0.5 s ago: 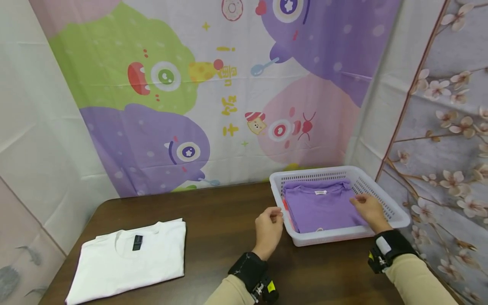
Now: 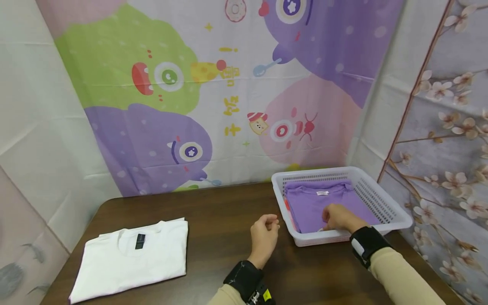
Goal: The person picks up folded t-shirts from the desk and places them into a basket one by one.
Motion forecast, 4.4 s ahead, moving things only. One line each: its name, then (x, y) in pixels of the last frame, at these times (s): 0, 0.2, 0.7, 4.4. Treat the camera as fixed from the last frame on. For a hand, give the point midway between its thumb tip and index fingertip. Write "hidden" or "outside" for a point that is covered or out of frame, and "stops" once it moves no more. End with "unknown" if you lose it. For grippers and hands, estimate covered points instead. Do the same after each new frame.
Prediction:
left hand: (272, 217) (269, 221) (267, 227) (239, 237)

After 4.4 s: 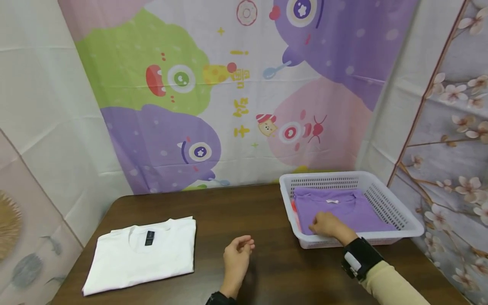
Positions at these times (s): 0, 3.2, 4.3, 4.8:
white folded t-shirt: (144, 255) (150, 255) (184, 266) (191, 268)

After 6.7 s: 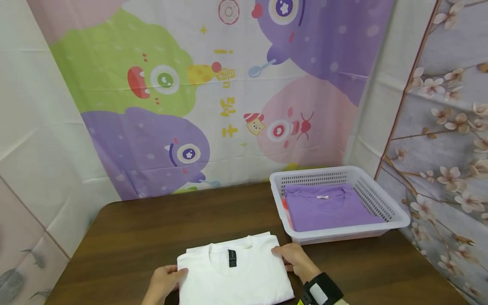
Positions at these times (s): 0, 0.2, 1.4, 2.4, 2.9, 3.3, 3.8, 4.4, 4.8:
white folded t-shirt: (233, 272) (235, 272) (243, 272) (242, 270) (245, 268) (250, 265) (256, 261) (272, 257) (286, 250)
left hand: (186, 265) (189, 265) (200, 259) (202, 258) (203, 255) (206, 251) (213, 245) (227, 238) (241, 233)
right hand: (271, 247) (272, 248) (276, 245) (271, 244) (276, 244) (282, 241) (289, 236) (304, 229) (317, 224)

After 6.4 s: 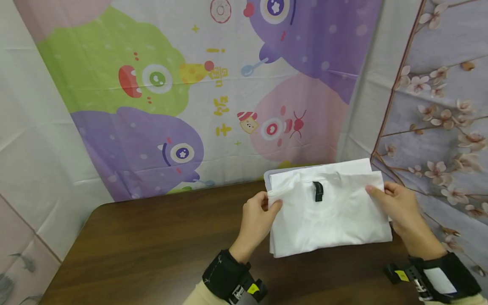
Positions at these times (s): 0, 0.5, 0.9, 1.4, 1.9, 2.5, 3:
white folded t-shirt: (328, 208) (332, 187) (336, 180) (338, 185) (338, 194) (336, 197) (330, 199)
left hand: (275, 198) (280, 180) (287, 173) (293, 180) (295, 192) (294, 196) (288, 198)
right hand: (360, 183) (367, 164) (371, 158) (372, 167) (368, 180) (366, 184) (361, 188)

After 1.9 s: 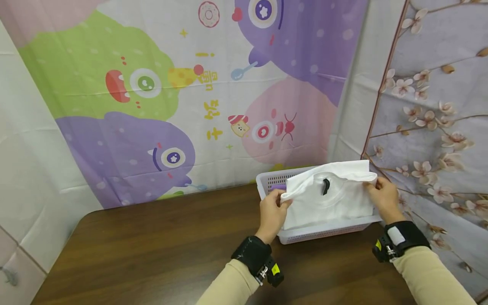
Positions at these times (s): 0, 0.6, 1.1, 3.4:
right hand: (358, 181) (357, 185) (352, 189) unknown

